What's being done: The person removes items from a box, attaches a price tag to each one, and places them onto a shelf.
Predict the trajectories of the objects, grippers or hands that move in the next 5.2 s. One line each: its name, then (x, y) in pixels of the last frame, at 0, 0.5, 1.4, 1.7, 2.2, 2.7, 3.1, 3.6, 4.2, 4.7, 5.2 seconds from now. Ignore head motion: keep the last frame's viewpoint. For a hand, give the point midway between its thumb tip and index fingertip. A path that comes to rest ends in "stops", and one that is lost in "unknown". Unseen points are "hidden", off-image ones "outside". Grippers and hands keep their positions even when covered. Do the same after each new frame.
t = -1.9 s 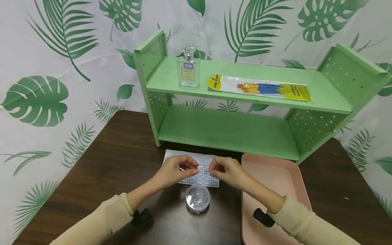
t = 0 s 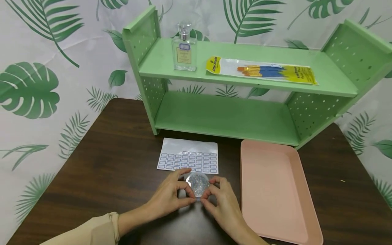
round clear container of metal pins: (197, 185) (197, 185) (201, 181) (202, 178) stops
small blue-bordered price sticker: (198, 199) (198, 199) (201, 195) (202, 192) (203, 190) (203, 190) (202, 190) (202, 189) (200, 188) hidden hidden
left hand: (195, 200) (194, 201) (198, 195) (199, 192) (200, 191) (199, 191) (199, 190) (199, 189) (191, 178) (149, 107) (154, 100)
right hand: (205, 200) (204, 201) (207, 195) (208, 193) (210, 191) (210, 190) (210, 181) (210, 176) stops

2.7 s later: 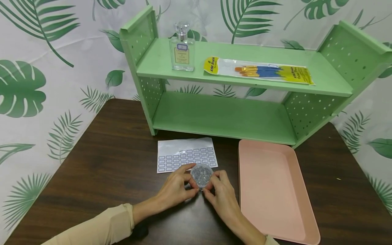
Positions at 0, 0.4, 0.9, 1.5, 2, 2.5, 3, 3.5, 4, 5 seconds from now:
round clear container of metal pins: (202, 177) (202, 177) (202, 176) (202, 176) (202, 177) (201, 177) (203, 178) (205, 181) (208, 173) (210, 126)
left hand: (198, 191) (198, 191) (198, 189) (189, 178) (146, 107) (152, 100) stops
right hand: (209, 190) (208, 181) (208, 176) (207, 174) (206, 175) (206, 175) (207, 177) (209, 179) (215, 171) (217, 123)

